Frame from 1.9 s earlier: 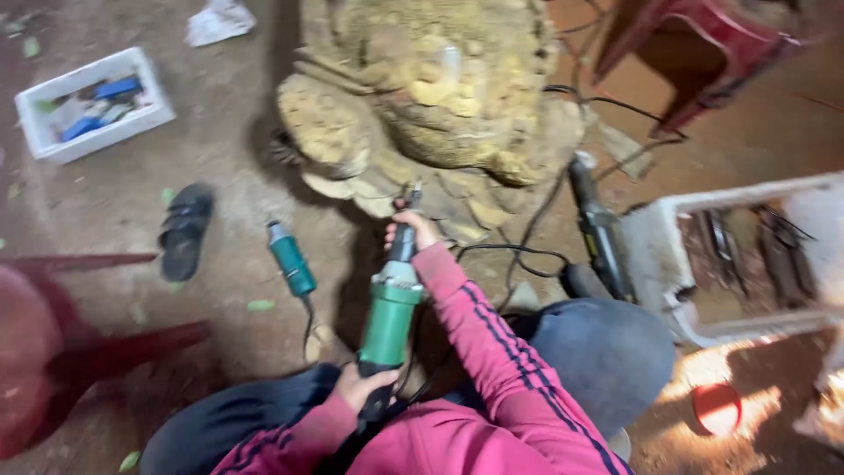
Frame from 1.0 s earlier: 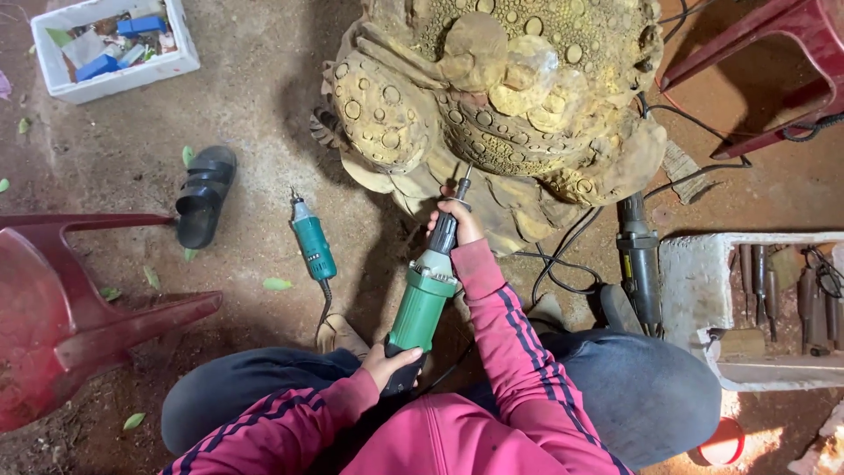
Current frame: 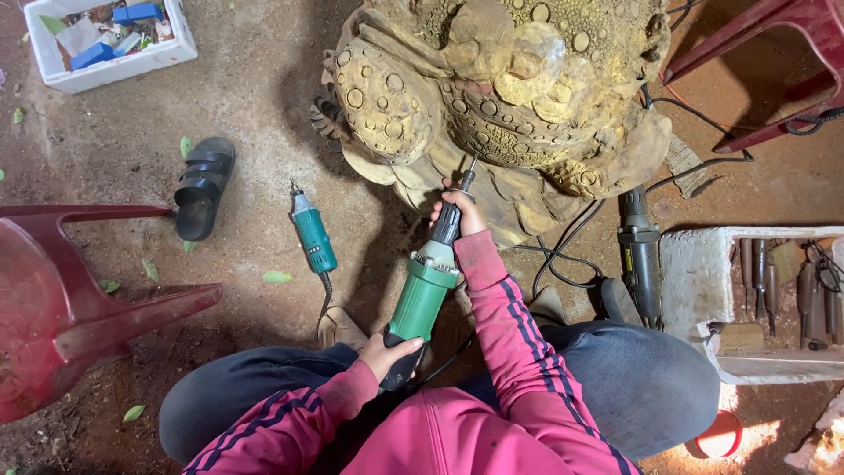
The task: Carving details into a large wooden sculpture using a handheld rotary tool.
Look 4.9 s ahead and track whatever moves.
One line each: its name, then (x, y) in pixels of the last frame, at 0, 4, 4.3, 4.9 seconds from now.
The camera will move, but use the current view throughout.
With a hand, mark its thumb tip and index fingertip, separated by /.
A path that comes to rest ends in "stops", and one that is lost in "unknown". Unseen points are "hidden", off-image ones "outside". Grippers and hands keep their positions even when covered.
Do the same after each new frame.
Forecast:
large green rotary grinder: (431, 277) (424, 310) (422, 299) (430, 293)
left hand: (416, 344)/(416, 340) (403, 371)/(402, 367) (410, 364)/(408, 356) (421, 359)/(416, 348)
right hand: (449, 195)/(445, 180) (444, 222)/(444, 213) (442, 213)/(439, 197) (449, 209)/(443, 206)

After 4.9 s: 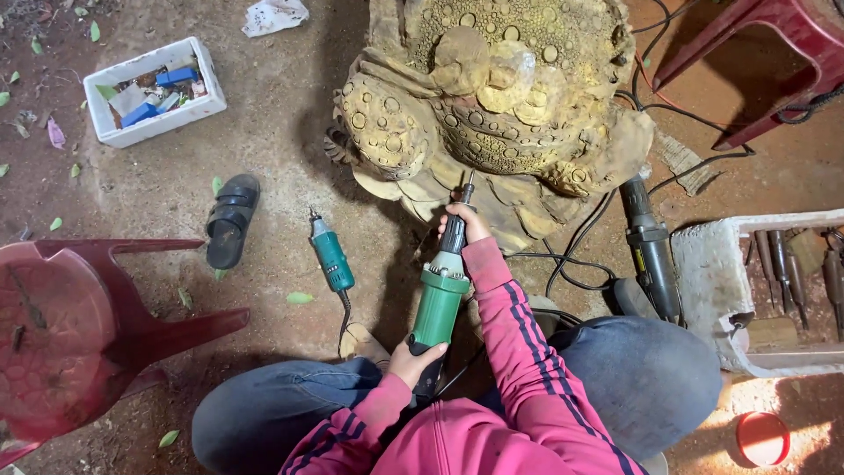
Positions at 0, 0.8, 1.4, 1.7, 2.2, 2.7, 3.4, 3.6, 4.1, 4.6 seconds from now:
large green rotary grinder: (443, 286) (445, 288) (446, 288) (448, 288) (456, 287) stops
left hand: (441, 348)/(435, 342) (443, 349)/(436, 344) (446, 350)/(435, 343) (464, 347)/(439, 341) stops

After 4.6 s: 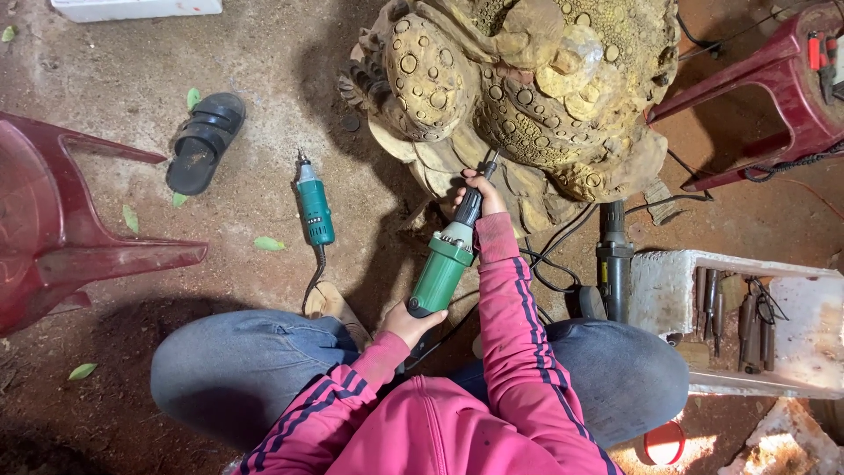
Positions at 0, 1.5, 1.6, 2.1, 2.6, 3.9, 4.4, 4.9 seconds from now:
large green rotary grinder: (450, 253) (450, 252) (450, 252) (449, 251) (452, 250) (450, 239) stops
left hand: (452, 317)/(426, 306) (452, 315)/(428, 304) (452, 315)/(427, 304) (455, 312)/(425, 297) (457, 311)/(428, 295) (458, 300)/(426, 283) stops
right hand: (469, 179)/(468, 170) (470, 176)/(470, 170) (469, 176)/(469, 170) (466, 176)/(467, 170) (469, 175)/(471, 169) (469, 162)/(470, 161) stops

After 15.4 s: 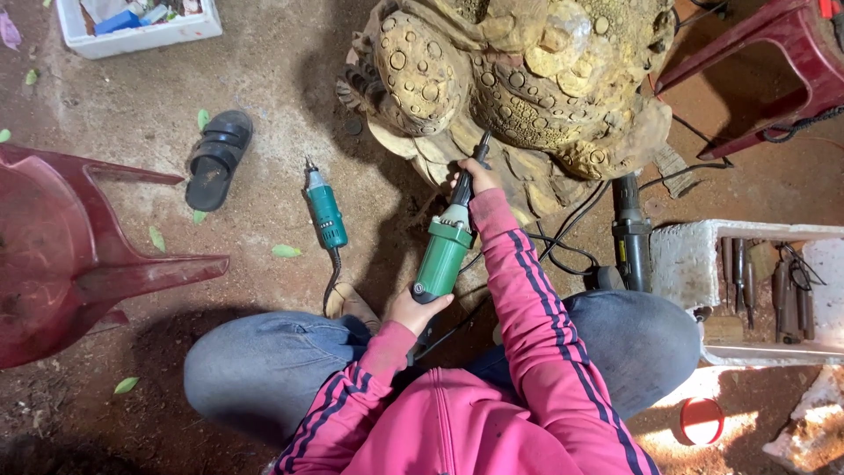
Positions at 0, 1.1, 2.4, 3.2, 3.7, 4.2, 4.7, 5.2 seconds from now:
large green rotary grinder: (450, 236) (443, 232) (464, 259) (463, 265) (454, 264) (457, 280) (458, 269) (464, 248)
right hand: (460, 162)/(468, 164) (454, 156)/(458, 163) (472, 173)/(476, 176) (470, 178)/(471, 180) (473, 179)/(466, 174) (471, 196)/(465, 194) (476, 186)/(472, 193) (500, 158)/(484, 154)

